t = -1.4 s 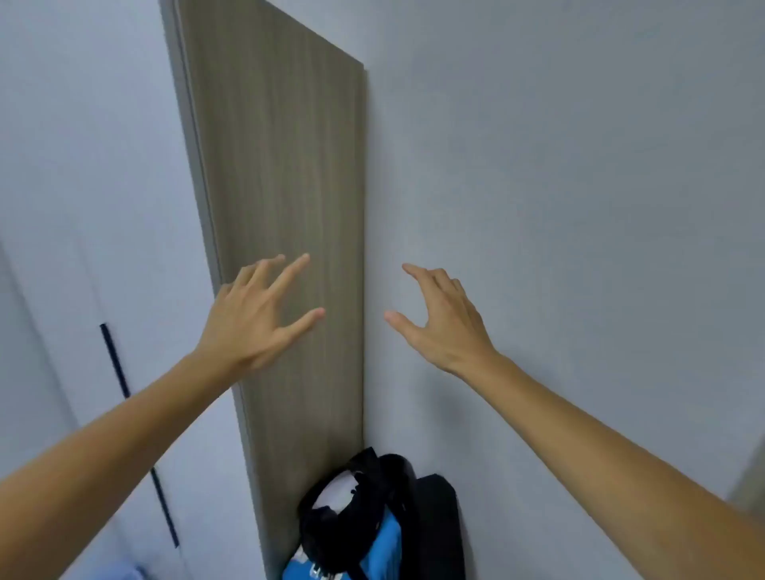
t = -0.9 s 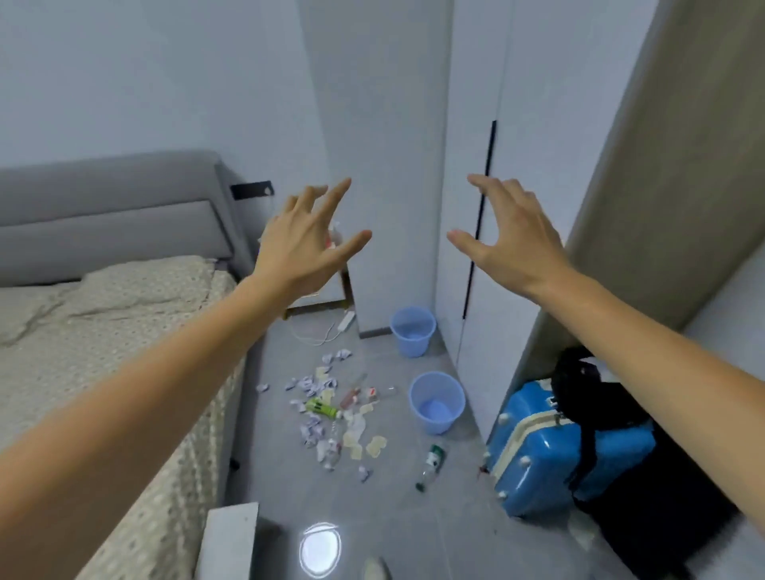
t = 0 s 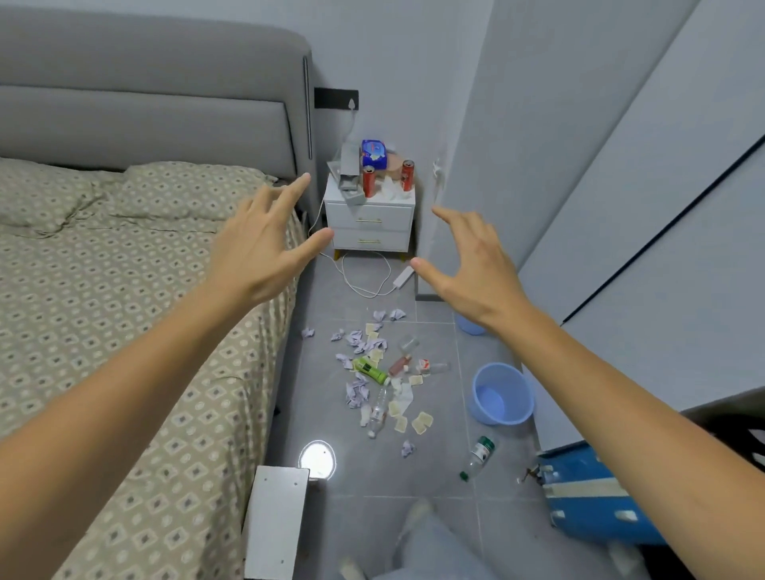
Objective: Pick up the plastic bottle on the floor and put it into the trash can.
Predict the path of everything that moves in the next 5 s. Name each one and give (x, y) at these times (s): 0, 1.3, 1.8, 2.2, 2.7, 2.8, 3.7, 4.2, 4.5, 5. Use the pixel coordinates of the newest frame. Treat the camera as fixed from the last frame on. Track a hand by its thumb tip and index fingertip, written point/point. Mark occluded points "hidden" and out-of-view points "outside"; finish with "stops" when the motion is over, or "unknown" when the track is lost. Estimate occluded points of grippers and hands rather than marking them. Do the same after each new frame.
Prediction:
clear water bottle with red label: (428, 367) (428, 367) (428, 367) (428, 367) (428, 367) (428, 367) (418, 370) (462, 316) (476, 268) (470, 290)
clear water bottle with red label: (378, 413) (378, 413) (378, 413) (378, 413) (378, 413) (378, 413) (375, 414) (446, 342) (475, 300) (477, 315)
left hand: (328, 227)/(304, 173) (437, 76)/(457, 57) (453, 128)/(480, 110) (473, 122)/(501, 116) (477, 208)/(505, 214) (479, 239)/(503, 246) (422, 356)/(424, 371) (455, 314)/(468, 310) (474, 269)/(481, 260) (468, 291)/(474, 284)
right hand: (417, 257)/(438, 207) (457, 115)/(496, 101) (458, 173)/(502, 171) (458, 172)/(491, 179) (457, 266)/(481, 268) (460, 290)/(483, 295) (368, 402)/(384, 407) (442, 325)/(460, 337) (479, 282)/(489, 293) (482, 296)/(482, 307)

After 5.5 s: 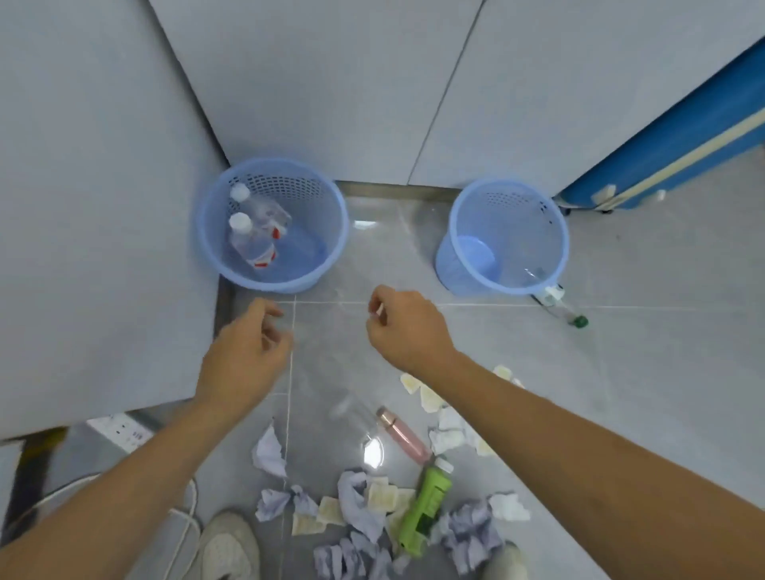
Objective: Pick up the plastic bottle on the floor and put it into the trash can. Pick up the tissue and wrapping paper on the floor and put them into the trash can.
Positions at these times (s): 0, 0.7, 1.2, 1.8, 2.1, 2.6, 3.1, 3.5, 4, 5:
clear bottle with green label and cap: (555, 300) (555, 300) (537, 337) (446, 363) (415, 292) (311, 222) (294, 239) stops
small pink bottle: (404, 435) (404, 435) (404, 435) (405, 439) (356, 356) (269, 253) (275, 268) stops
yellowish wrapper packets: (420, 390) (420, 390) (420, 390) (420, 390) (420, 390) (420, 390) (420, 390) (420, 390) (409, 383) (452, 285)
pair of yellowish wrapper packets: (506, 375) (506, 375) (506, 375) (506, 375) (506, 375) (506, 375) (506, 375) (506, 375) (494, 381) (532, 267)
flat white tissue: (457, 420) (457, 420) (457, 420) (457, 420) (457, 420) (457, 420) (457, 420) (457, 420) (457, 420) (493, 321)
left hand: (286, 337)/(282, 324) (539, 341)/(532, 322) (445, 388)/(438, 368) (387, 454)/(398, 440) (372, 371)/(357, 360) (267, 254)/(251, 257) (292, 300)/(276, 282) (416, 396)/(406, 379) (442, 409)/(429, 375) (514, 294)/(514, 281)
right hand: (378, 320)/(375, 317) (579, 325)/(584, 298) (544, 368)/(555, 344) (457, 401)/(467, 368) (429, 336)/(441, 293) (311, 230)/(320, 201) (344, 297)/(354, 271) (472, 422)/(473, 407) (514, 405)/(496, 367) (561, 264)/(565, 271)

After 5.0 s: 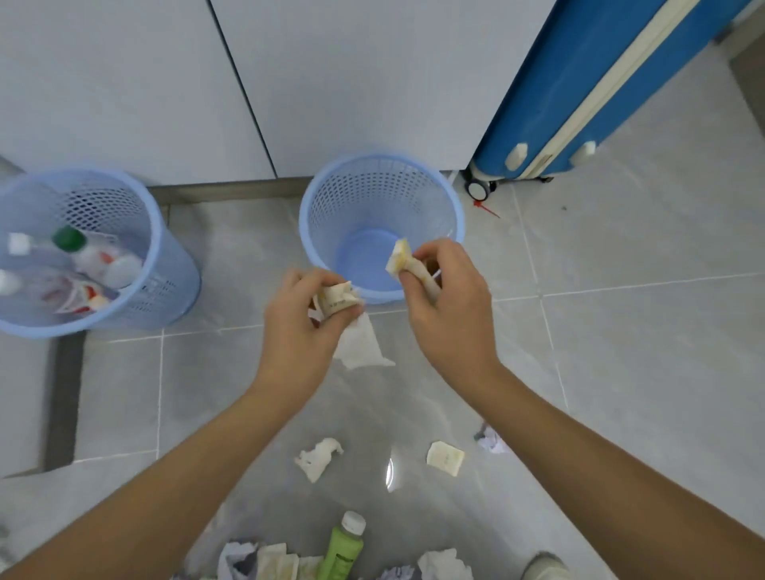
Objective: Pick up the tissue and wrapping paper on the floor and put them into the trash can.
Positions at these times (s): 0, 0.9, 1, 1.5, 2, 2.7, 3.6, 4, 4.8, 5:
lime green bottle: (342, 551) (342, 551) (342, 551) (342, 551) (342, 551) (342, 551) (342, 551) outside (321, 579) (314, 573)
yellowish wrapper packets: (336, 298) (371, 244) (371, 244) (371, 244) (371, 244) (371, 244) hidden hidden hidden hidden
pair of yellowish wrapper packets: (411, 265) (388, 267) (388, 267) (388, 267) (388, 267) (388, 267) hidden hidden hidden hidden
flat white tissue: (360, 344) (360, 343) (360, 343) (360, 343) (360, 343) (344, 354) (358, 242) stops
yellowish wrapper packet: (415, 486) (415, 486) (415, 486) (415, 486) (294, 376) (331, 369) (373, 278) hidden hidden hidden
yellowish wrapper packet: (445, 458) (445, 458) (445, 458) (436, 453) (438, 462) (409, 368) hidden hidden hidden hidden
small crumpled lilac paper: (491, 440) (494, 440) (494, 440) (468, 453) (443, 466) (424, 379) hidden hidden hidden hidden
crumpled white tissue: (318, 458) (318, 458) (318, 458) (318, 458) (318, 458) (318, 458) (318, 458) (316, 465) (350, 361) (397, 254)
left hand: (358, 308)/(346, 292) (320, 425)/(319, 417) (329, 428)/(330, 421) (323, 425)/(321, 413) (290, 386)/(289, 375) (325, 375)/(329, 366) (304, 394)/(301, 373) (304, 489)/(306, 461) (357, 374)/(348, 351) (411, 272)/(385, 224)
right hand: (405, 261)/(416, 270) (471, 471)/(475, 440) (482, 459)/(491, 425) (436, 468)/(439, 442) (434, 465)/(442, 461) (411, 373)/(420, 377) (377, 407)/(380, 387) (363, 573)/(356, 531) outside outside

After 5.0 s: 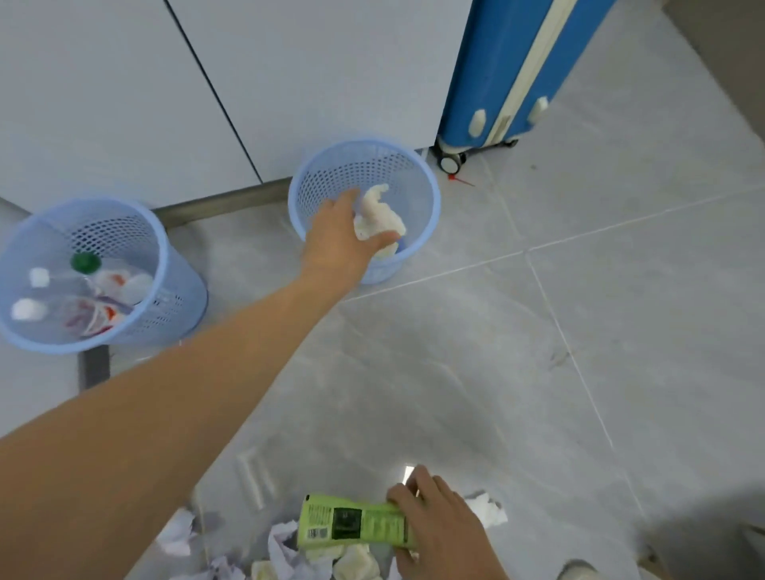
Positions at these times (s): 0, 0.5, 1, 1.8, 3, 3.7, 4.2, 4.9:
lime green bottle: (356, 524) (226, 313) (186, 305) (135, 294) stops
crumpled white tissue: (379, 218) (277, 240) hidden hidden hidden hidden hidden hidden
long crumpled lilac paper: (287, 551) (287, 551) (287, 551) (287, 551) (291, 575) (247, 311) (333, 228) hidden
bunch of yellowish wrappers: (322, 541) (322, 541) (322, 541) (322, 541) (348, 548) (349, 265) (367, 229) hidden
left hand: (394, 231)/(364, 195) (91, 402)/(84, 396) unknown
right hand: (401, 562)/(394, 517) (193, 361)/(217, 322) unknown

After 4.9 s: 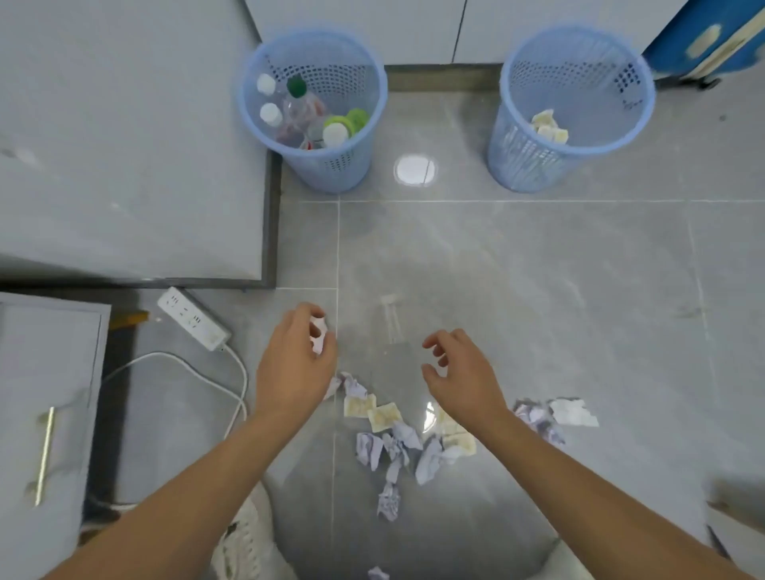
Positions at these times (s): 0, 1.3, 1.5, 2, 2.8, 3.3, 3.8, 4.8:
small clear unlabeled bottle: (392, 319) (344, 39) (342, 85) (344, 93) stops
folded lilac paper scrap: (318, 334) (325, 325) (325, 301) (546, 149) hidden hidden hidden hidden
white tissue scrap: (573, 413) hidden hidden hidden (569, 412) (549, 435) (550, 397) (580, 138)
bunch of crumpled lilac paper: (538, 421) (538, 421) (538, 421) (538, 421) (538, 421) (530, 440) (503, 390) (557, 120)
left hand: (331, 330)/(326, 317) (334, 327)/(333, 296) (336, 305)/(334, 281) (557, 153)/(564, 113) (534, 406)/(532, 374) (517, 457)/(526, 426) (505, 406)/(516, 381) (532, 124)/(525, 99)
right hand: (426, 363)/(425, 347) (312, 59)/outside (334, 100)/(340, 57) (447, 370)/(444, 358) (573, 434)/(569, 394) (541, 462)/(546, 420) (546, 403)/(547, 397) (609, 139)/(612, 101)

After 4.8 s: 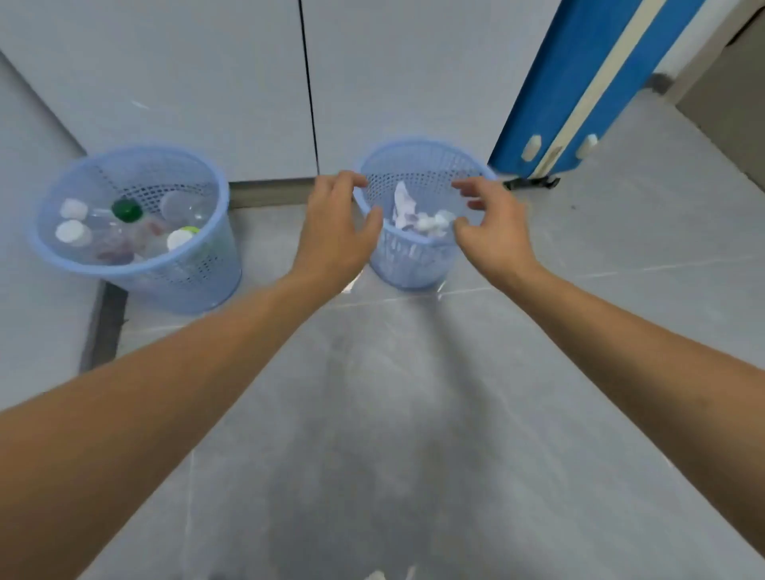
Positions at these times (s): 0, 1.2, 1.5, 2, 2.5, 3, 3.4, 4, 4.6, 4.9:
lilac paper with yellowish wrappers: hidden outside outside (376, 571) (449, 242) (444, 209) hidden hidden hidden hidden
crumpled lilac scraps with wrapper: hidden outside outside outside (339, 308) (424, 214) hidden hidden hidden hidden
left hand: (376, 212)/(365, 189) outside outside outside (339, 348)/(334, 338) (428, 163)/(417, 146) (324, 307)/(336, 300) outside outside outside
right hand: (464, 221)/(457, 186) outside outside (395, 573)/(388, 569) (461, 247)/(464, 240) (469, 186)/(482, 161) (394, 344)/(377, 327) outside outside outside

